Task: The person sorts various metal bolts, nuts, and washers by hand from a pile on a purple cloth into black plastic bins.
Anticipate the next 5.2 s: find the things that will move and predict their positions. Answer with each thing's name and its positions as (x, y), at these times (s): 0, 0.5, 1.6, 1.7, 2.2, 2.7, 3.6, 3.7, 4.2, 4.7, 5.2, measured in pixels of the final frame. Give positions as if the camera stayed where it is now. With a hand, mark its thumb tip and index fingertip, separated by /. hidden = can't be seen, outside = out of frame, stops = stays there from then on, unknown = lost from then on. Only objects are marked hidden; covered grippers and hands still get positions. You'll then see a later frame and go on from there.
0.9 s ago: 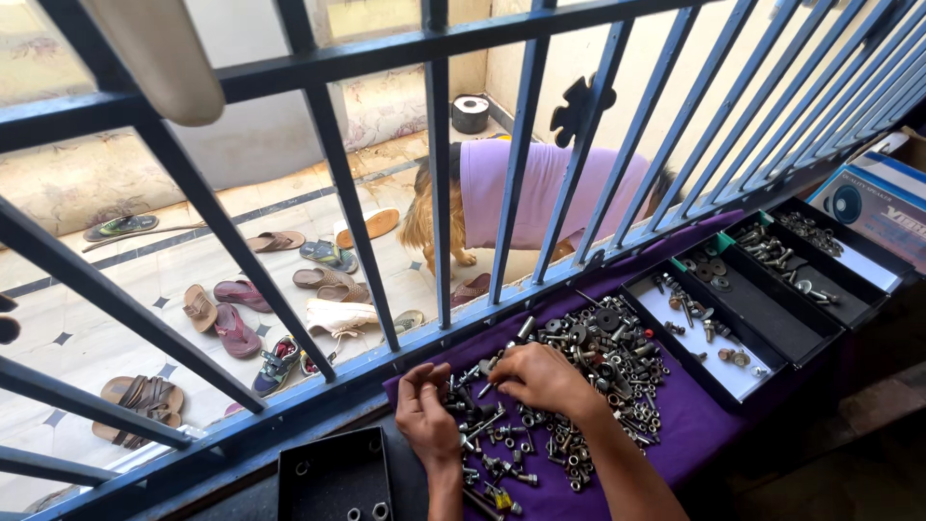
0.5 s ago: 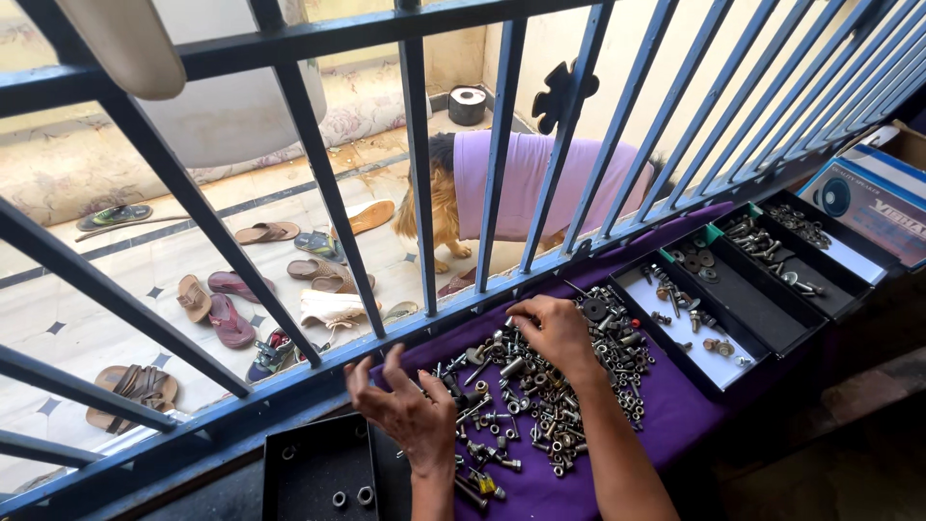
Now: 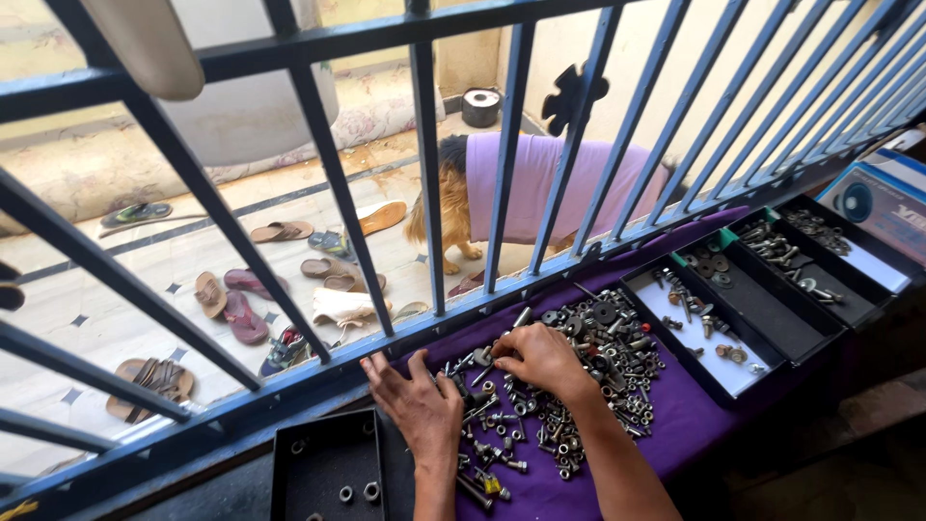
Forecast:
brownish hex nut: hidden hidden hidden hidden hidden hidden hidden hidden (387, 498) (334, 503) (334, 503)
left hand: (439, 378)/(417, 356) (439, 365)/(426, 349) (401, 417)/(389, 374) (401, 408)/(389, 367) (401, 366)/(419, 356) (407, 362)/(426, 353) (407, 361)/(429, 355) (408, 360)/(429, 354) (414, 354)/(436, 353) (407, 357)/(427, 351) (407, 358)/(429, 351)
right hand: (497, 367)/(495, 351) (502, 382)/(499, 366) (438, 436)/(423, 416) (443, 440)/(431, 422) (517, 320)/(516, 310) (493, 366)/(492, 358) (490, 414)/(481, 404) (494, 419)/(484, 407) (419, 446)/(407, 411) (521, 423)/(509, 421) (504, 368)/(495, 361)

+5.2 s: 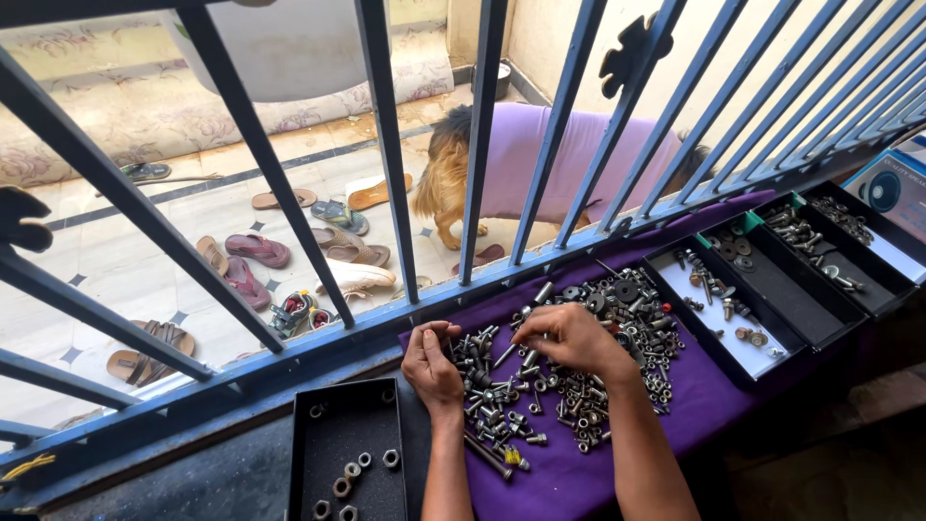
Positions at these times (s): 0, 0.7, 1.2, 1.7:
right hand: (523, 343)/(515, 336) (518, 341)/(512, 326) (506, 314)/(518, 311) (523, 310)/(530, 304)

